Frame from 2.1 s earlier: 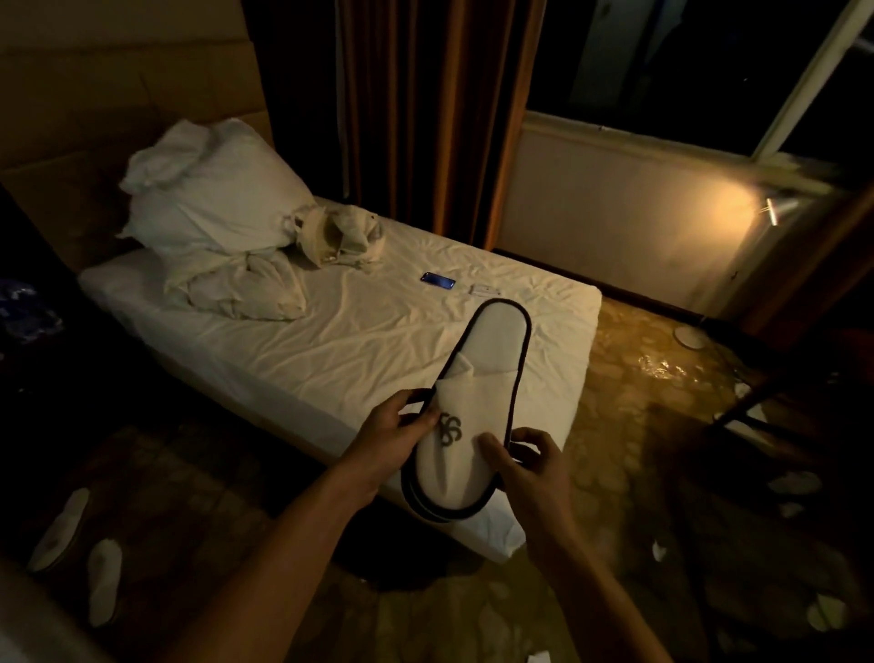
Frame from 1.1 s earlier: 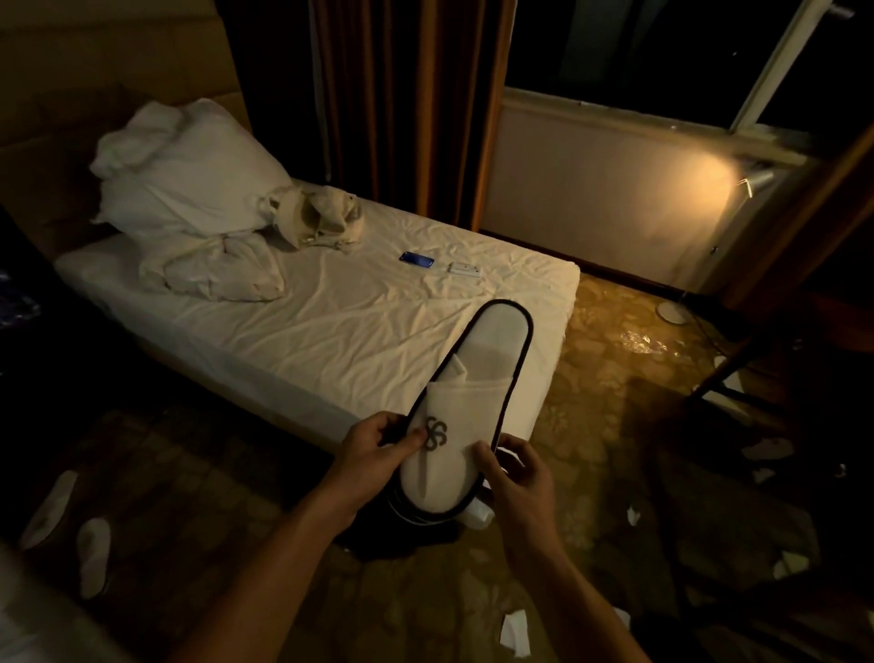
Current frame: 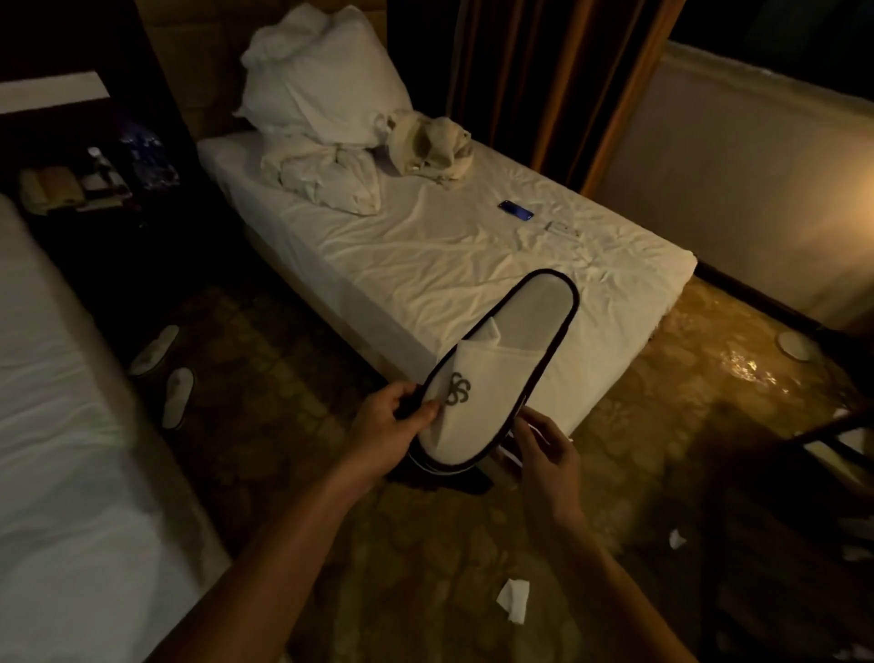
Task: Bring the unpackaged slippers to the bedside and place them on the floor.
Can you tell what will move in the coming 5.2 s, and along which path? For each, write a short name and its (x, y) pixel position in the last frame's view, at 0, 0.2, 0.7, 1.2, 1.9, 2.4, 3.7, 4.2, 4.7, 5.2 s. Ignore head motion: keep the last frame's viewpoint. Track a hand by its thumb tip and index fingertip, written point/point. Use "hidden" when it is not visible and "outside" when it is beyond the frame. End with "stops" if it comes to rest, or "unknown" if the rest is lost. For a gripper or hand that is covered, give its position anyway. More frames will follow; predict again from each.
white slipper with black trim: (493, 370) (454, 396) (433, 452) (402, 456) (411, 471) (407, 491) (394, 486) stops
white slipper with black trim: hidden (488, 393) (454, 453) (425, 488) (432, 503) (427, 508) (413, 508) stops
left hand: (438, 398)/(430, 393) (411, 420)/(406, 412) (406, 465)/(400, 456) (374, 460)/(375, 458) (389, 473)/(388, 472) (385, 510)/(372, 498) (370, 514)/(364, 507) (373, 512)/(361, 501) stops
right hand: (520, 423)/(510, 410) (472, 445)/(468, 431) (445, 481)/(445, 473) (441, 497)/(441, 489) (442, 520)/(443, 515) (433, 524)/(440, 522) (419, 525)/(426, 521) stops

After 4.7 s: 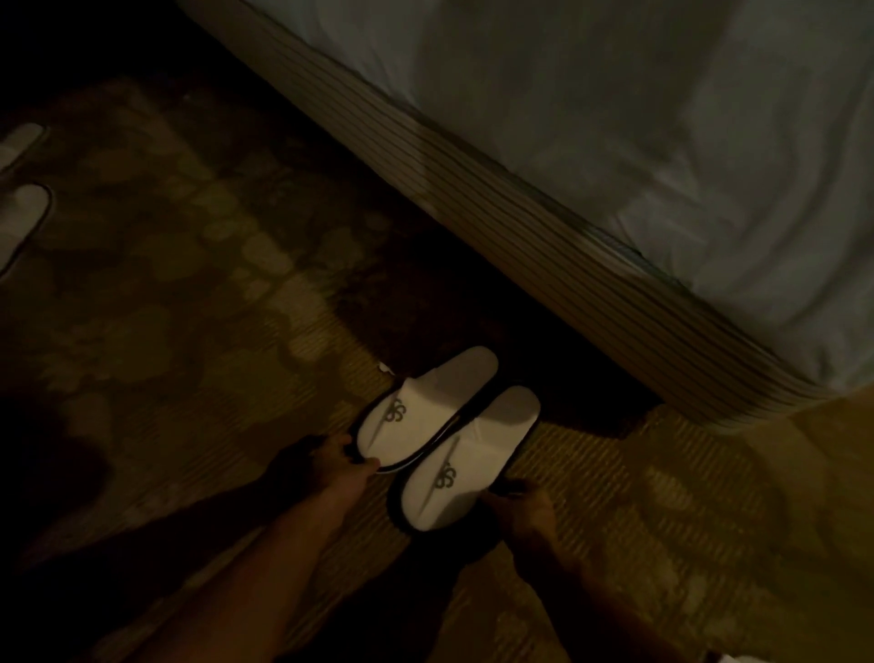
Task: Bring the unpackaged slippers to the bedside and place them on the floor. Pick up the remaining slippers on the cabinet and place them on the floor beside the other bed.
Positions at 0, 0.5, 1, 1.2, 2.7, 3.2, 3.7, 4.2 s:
white slipper with black trim: (426, 407) (419, 402) (446, 378) (446, 378) hidden hidden hidden hidden
left hand: (379, 467)/(352, 441) (372, 466)/(345, 441) (409, 415)/(395, 386) (425, 338)/(399, 301) unknown
right hand: (482, 493)/(496, 488) (473, 492)/(486, 486) (489, 427)/(508, 401) (534, 367)/(556, 317) unknown

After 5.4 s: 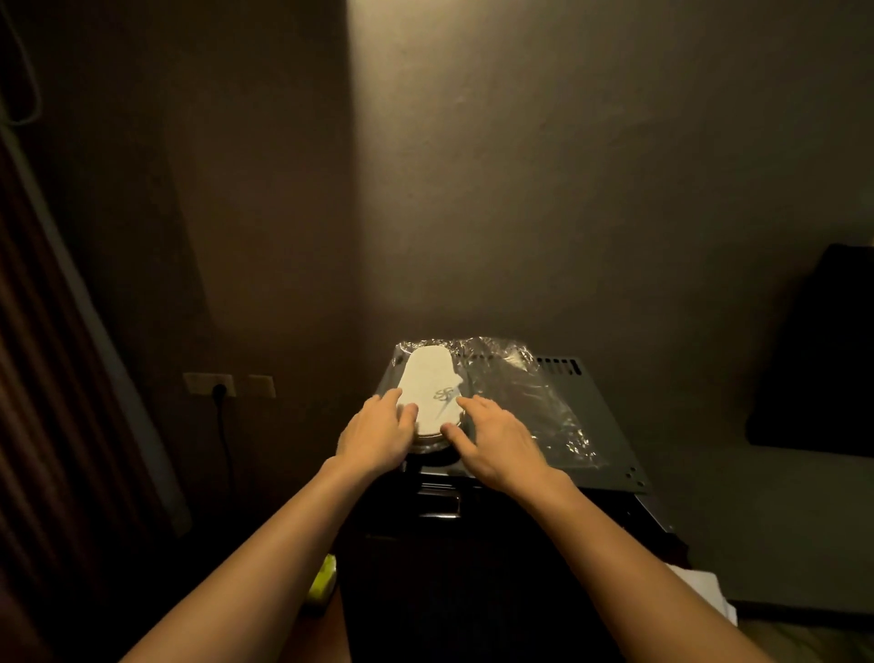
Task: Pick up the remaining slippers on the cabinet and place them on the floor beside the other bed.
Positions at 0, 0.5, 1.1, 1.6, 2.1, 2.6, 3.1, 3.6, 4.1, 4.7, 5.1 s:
all-white slipper with logo: (430, 388) (434, 389) (436, 367) (466, 352) (490, 360) (255, 413) hidden hidden hidden hidden hidden
all-white slipper with logo: hidden hidden hidden (418, 356) (415, 375) (238, 578) hidden hidden hidden hidden hidden
left hand: (411, 404)/(399, 389) (423, 418)/(406, 418) (418, 407)/(407, 392) (415, 380)/(396, 376) (391, 402)/(396, 393) (190, 504)/(190, 484) unknown
right hand: (446, 426)/(461, 400) (438, 410)/(462, 414) (431, 411)/(462, 404) (464, 409)/(463, 398) (505, 414)/(505, 405) (299, 491)/(297, 445) unknown

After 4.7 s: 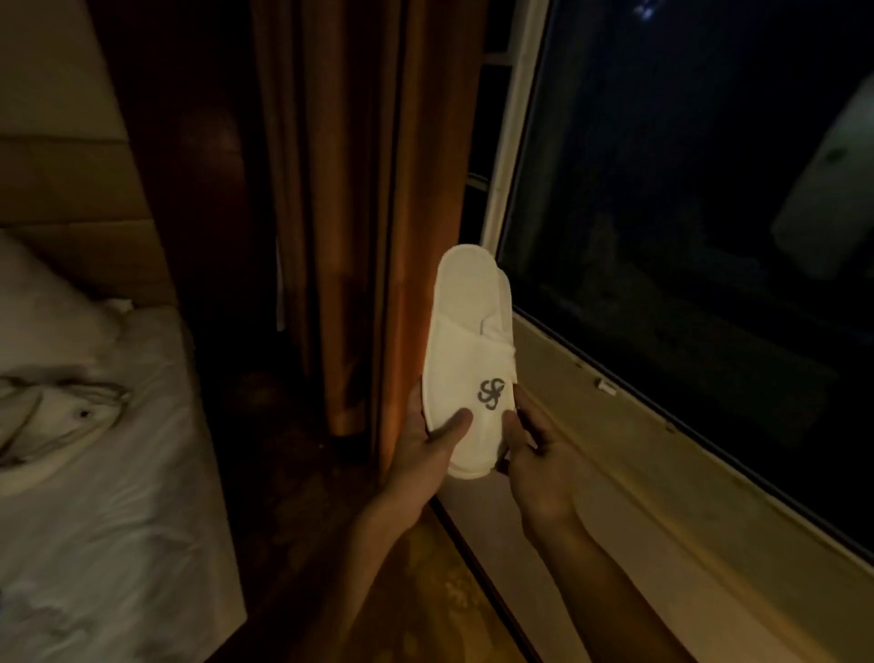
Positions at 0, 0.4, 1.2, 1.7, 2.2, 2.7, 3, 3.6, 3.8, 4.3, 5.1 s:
all-white slipper with logo: (468, 360) (406, 283) (145, 264) (24, 385) (50, 507) (201, 465) (278, 453) (304, 435) (302, 462) (340, 619) outside
all-white slipper with logo: (508, 312) (425, 237) (146, 221) outside outside (95, 450) (189, 441) (232, 422) (236, 451) (323, 611) (353, 655)
left hand: (470, 410)/(436, 370) (420, 318)/(389, 297) (188, 293)/(135, 289) (113, 386)/(30, 417) (144, 471)/(70, 532) (253, 428)/(250, 477) (322, 422)/(329, 454) (350, 413)/(354, 427) (351, 442)/(352, 459) (377, 603)/(378, 623) outside
right hand: (513, 411)/(515, 382) (443, 314)/(441, 295) (201, 285)/(193, 262) (104, 370)/(76, 365) (71, 483)/(66, 495) (192, 451)/(186, 476) (265, 443)/(263, 468) (287, 430)/(292, 454) (290, 451)/(298, 470) (321, 598)/(327, 602) (352, 642)/(351, 646)

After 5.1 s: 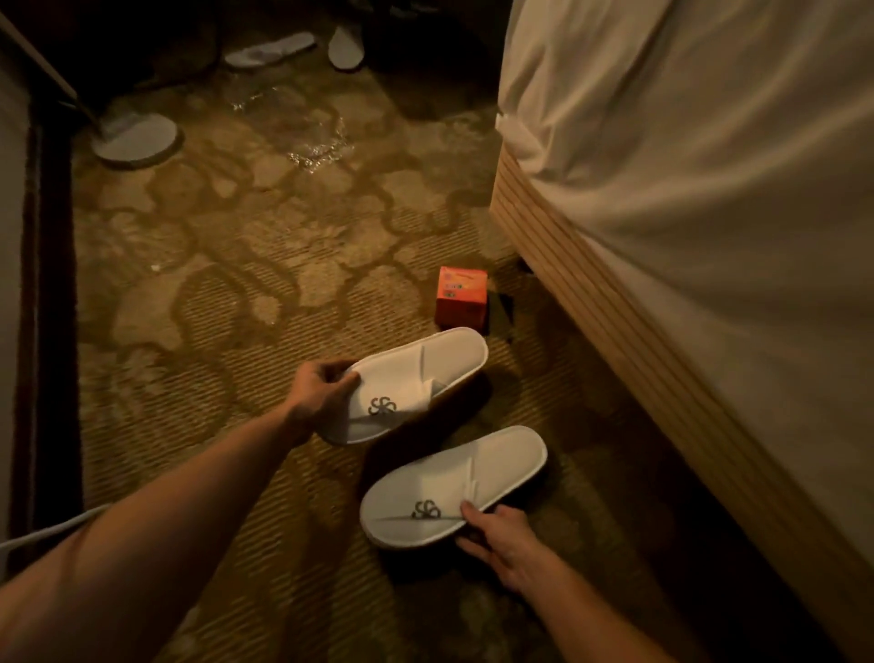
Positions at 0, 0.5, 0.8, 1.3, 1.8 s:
all-white slipper with logo: (403, 384) (429, 412) stops
left hand: (355, 380)/(361, 368) (387, 404)/(379, 383) (387, 436)/(366, 401) (390, 438)/(373, 404) (382, 450)/(363, 406)
right hand: (458, 509)/(460, 506) (465, 506)/(463, 519) (464, 505)/(462, 516) (463, 492)/(463, 516) (465, 495)/(466, 521)

